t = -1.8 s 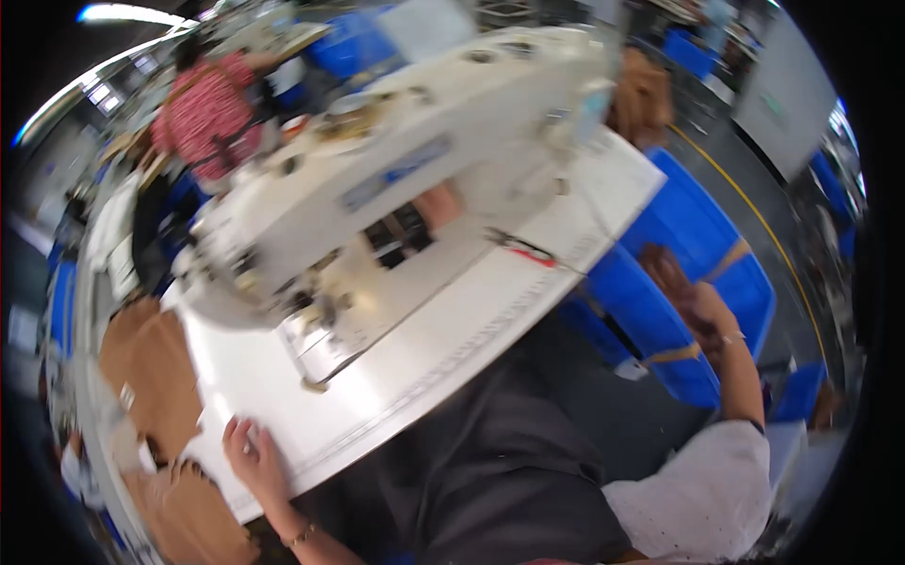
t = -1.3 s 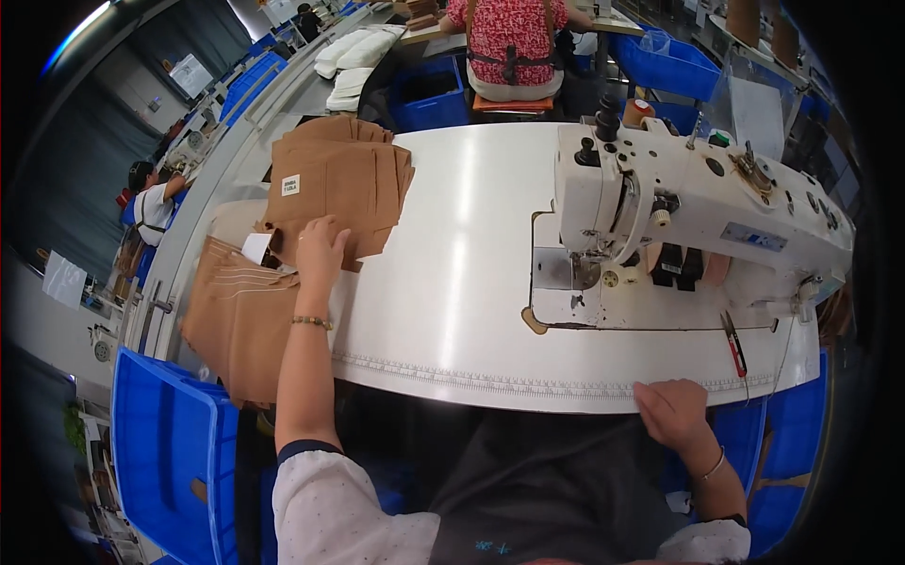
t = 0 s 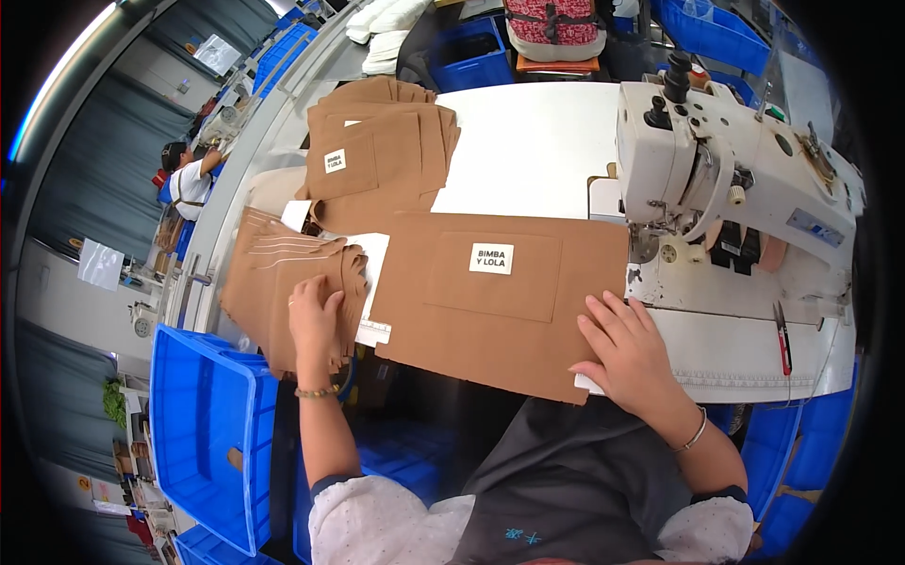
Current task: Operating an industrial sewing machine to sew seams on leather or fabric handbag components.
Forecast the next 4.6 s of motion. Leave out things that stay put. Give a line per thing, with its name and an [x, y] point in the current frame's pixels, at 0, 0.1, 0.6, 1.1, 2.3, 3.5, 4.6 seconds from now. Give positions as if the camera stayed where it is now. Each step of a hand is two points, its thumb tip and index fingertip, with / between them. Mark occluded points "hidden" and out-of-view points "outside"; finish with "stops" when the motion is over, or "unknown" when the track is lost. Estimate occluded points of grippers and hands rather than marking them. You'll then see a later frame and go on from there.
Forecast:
brown fabric panel with pocket and white logo label: [495, 302] [494, 303] [498, 297] [487, 226] [474, 237] [478, 236] [481, 236]
plain brown fabric panel with white stitch line: [279, 299] [278, 298] [341, 286] [518, 318] [568, 309] stops
left hand: [339, 288]/[331, 279] [327, 294]/[323, 294] [384, 257]/[389, 257] [587, 266]/[577, 254] [598, 281]/[609, 272] [605, 281]/[604, 276] [605, 299]/[592, 292]
right hand: [577, 372]/[588, 321] [576, 372]/[586, 321] [571, 372]/[575, 321] [575, 364]/[574, 337] [617, 283]/[608, 289] [615, 296]/[610, 300] [611, 308]/[621, 311]

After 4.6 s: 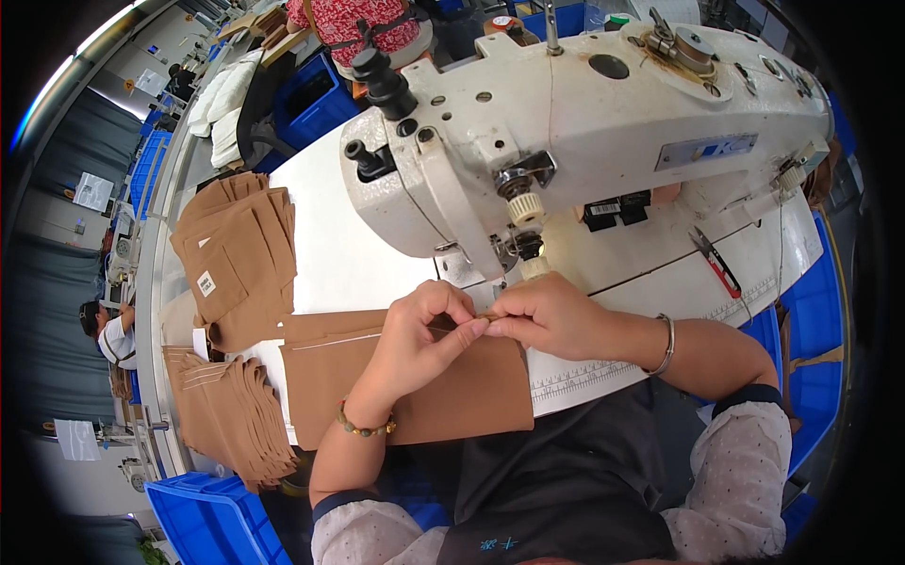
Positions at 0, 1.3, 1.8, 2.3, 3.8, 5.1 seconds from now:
plain brown fabric panel with white stitch line: [410, 381] [368, 408] [391, 382] [407, 369] [410, 365] [413, 364]
left hand: [482, 326]/[465, 326] [292, 333]/[291, 335] [459, 277]/[456, 277] [490, 269]/[490, 275] [482, 284]/[472, 281] [471, 257]/[473, 237]
right hand: [492, 332]/[509, 326] [438, 440]/[468, 425] [479, 417]/[490, 415] [520, 313]/[517, 306] [519, 317]/[507, 306] [517, 288]/[499, 276]

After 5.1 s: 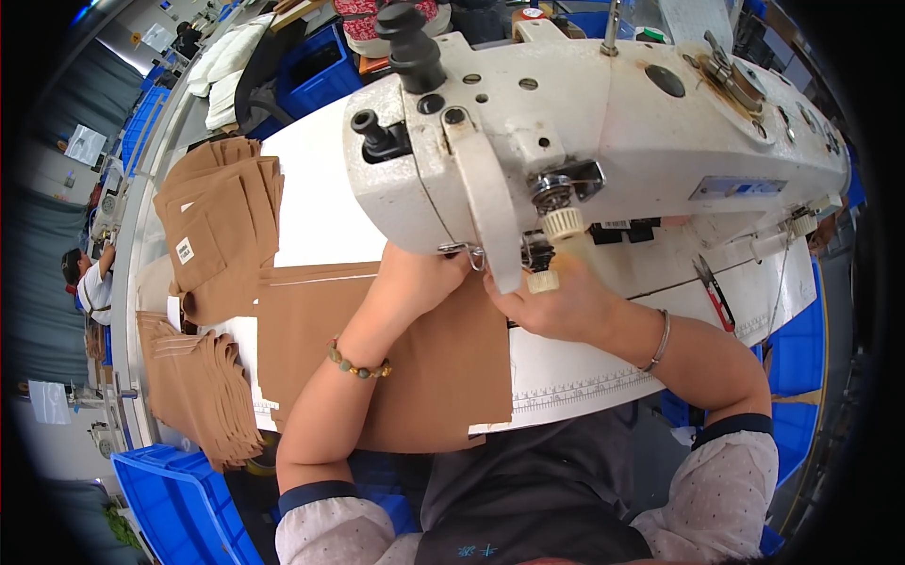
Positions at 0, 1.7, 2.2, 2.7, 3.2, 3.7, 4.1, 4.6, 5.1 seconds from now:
plain brown fabric panel with white stitch line: [393, 359] [402, 362] [397, 359] [398, 360] [379, 355] [374, 344] [381, 342] [376, 340] [374, 336]
left hand: [467, 253]/[472, 231] [456, 268]/[437, 259] [418, 272]/[403, 253] [425, 291]/[421, 265] [474, 337]/[485, 306] [468, 303]/[475, 283] [266, 327]/[245, 316] [254, 334]/[247, 335] outside
right hand: [511, 291]/[494, 276] [517, 352]/[511, 330] [518, 370]/[512, 356] [516, 375]/[512, 354] [515, 379]/[512, 357] [512, 351]/[510, 327] [517, 355]/[511, 341] [516, 361]/[518, 350] [623, 222]/[620, 208]

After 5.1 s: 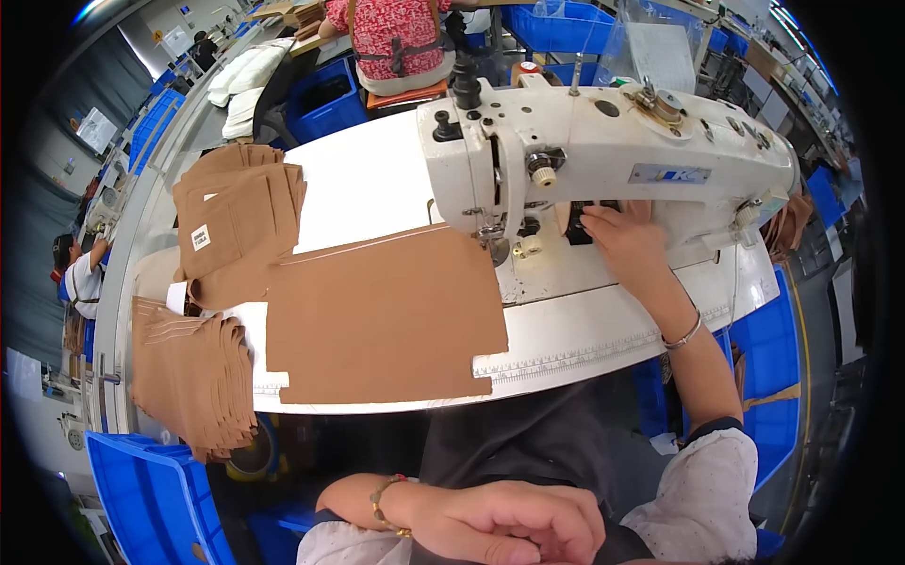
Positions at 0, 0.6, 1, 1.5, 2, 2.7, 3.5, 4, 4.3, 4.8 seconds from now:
plain brown fabric panel with white stitch line: [385, 319] [385, 319] [385, 319] [385, 319] [385, 319] [385, 319] [385, 313] [381, 310] [337, 293] [327, 288]
black barcode label: [578, 223] [576, 226] [496, 356] [482, 360] [478, 321] [481, 280] [502, 386] [482, 325] [472, 297] [476, 286]
black printed label: [608, 206] [608, 206] [608, 206] [611, 222] [502, 306] [496, 270] hidden hidden [484, 287] [486, 276]
left hand: outside [483, 546]/[534, 555] [491, 359]/[511, 359] [475, 356]/[486, 346] [481, 325]/[476, 289] [464, 295]/[459, 285] [488, 400]/[483, 390] [524, 407]/[519, 400] [466, 299]/[458, 299] [461, 281]/[450, 280]
right hand: [593, 231]/[590, 220] [593, 249]/[592, 237] [529, 408]/[522, 399] [616, 235]/[617, 231] [511, 354]/[515, 335] [506, 292]/[517, 284] [508, 353]/[492, 338] [477, 329]/[473, 322] [506, 318]/[513, 313] [515, 359]/[520, 345]

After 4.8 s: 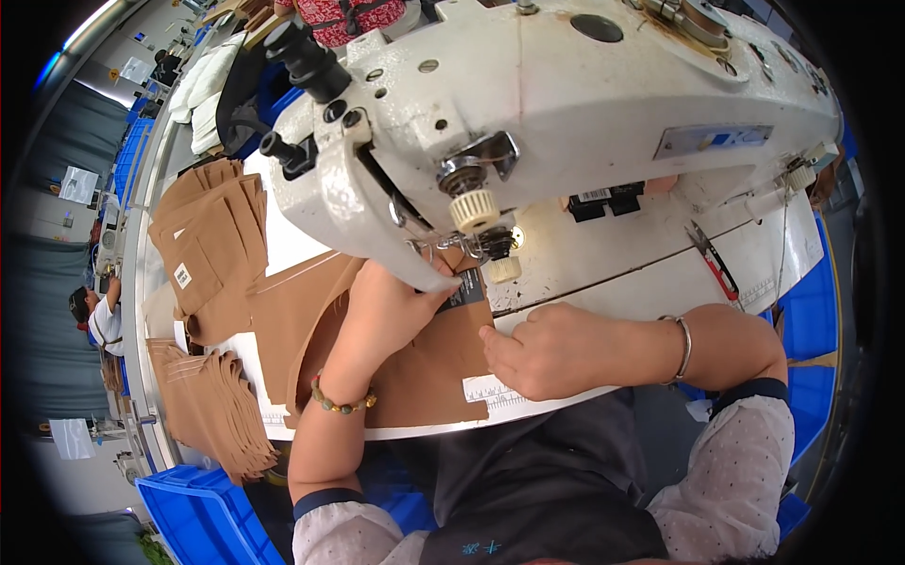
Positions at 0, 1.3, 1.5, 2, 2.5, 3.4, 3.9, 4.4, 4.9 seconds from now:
brown fabric panel with pocket and white logo label: [424, 379] [415, 368] [412, 373] [311, 397] [320, 398] [320, 395] [307, 371] stops
plain brown fabric panel with white stitch line: [304, 311] [294, 304] [336, 300] [354, 310] [358, 311] [351, 309] [337, 289] [346, 290] [346, 294]
black barcode label: [461, 291] [436, 295] [436, 295] hidden hidden hidden hidden hidden hidden
black printed label: [465, 287] [440, 293] [441, 294] hidden hidden hidden hidden hidden hidden
left hand: [448, 279]/[435, 278] [425, 262]/[390, 247] [387, 261]/[369, 253] [445, 348]/[446, 306] [450, 339]/[464, 306] [468, 338]/[482, 308] [466, 302]/[469, 268] [451, 332]/[473, 315] [454, 339]/[484, 321]
right hand: [520, 364]/[525, 350] [508, 307]/[507, 302] [502, 304]/[498, 293] [507, 305]/[505, 296] [505, 305]/[500, 295] [507, 304]/[498, 295] [505, 271]/[505, 266] [506, 291]/[501, 287] [524, 320]/[503, 320]

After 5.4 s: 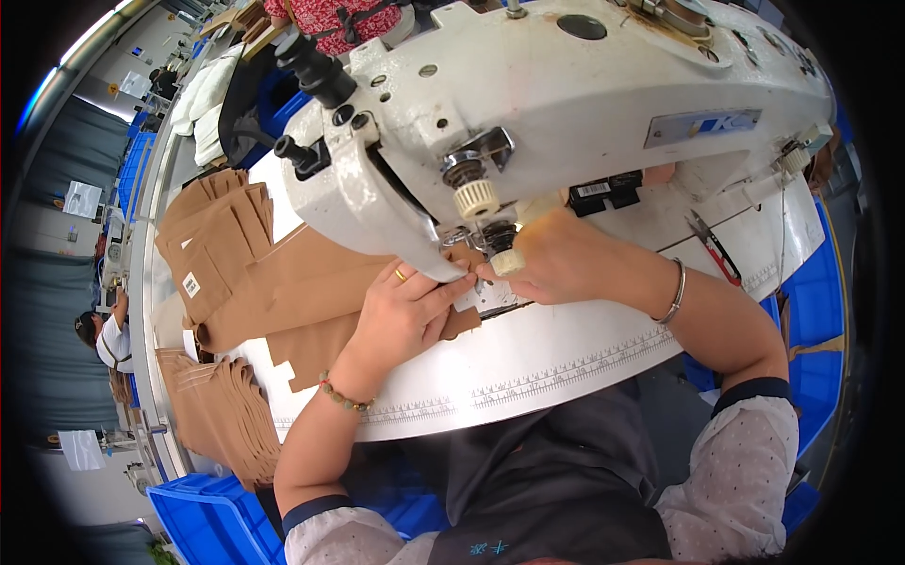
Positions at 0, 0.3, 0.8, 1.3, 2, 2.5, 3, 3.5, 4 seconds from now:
brown fabric panel with pocket and white logo label: [311, 347] [305, 334] [303, 337] [422, 394] hidden hidden hidden hidden hidden
plain brown fabric panel with white stitch line: [325, 280] [310, 269] [304, 271] [365, 337] [403, 368] [405, 361] [405, 360] [405, 360] [418, 355]
left hand: [440, 298]/[469, 280] [433, 269]/[452, 255] [435, 266]/[449, 254] [386, 353]/[349, 358] [441, 306]/[450, 281] [450, 304]/[458, 277] [451, 302]/[459, 279] [452, 306]/[467, 281] [462, 295]/[475, 267]
right hand: [517, 281]/[517, 275] [513, 269]/[512, 262] [503, 297]/[495, 291] [482, 337]/[473, 307] [498, 327]/[490, 315] [501, 337]/[495, 325] [503, 335]/[496, 322] [507, 333]/[490, 321] [513, 315]/[499, 307]

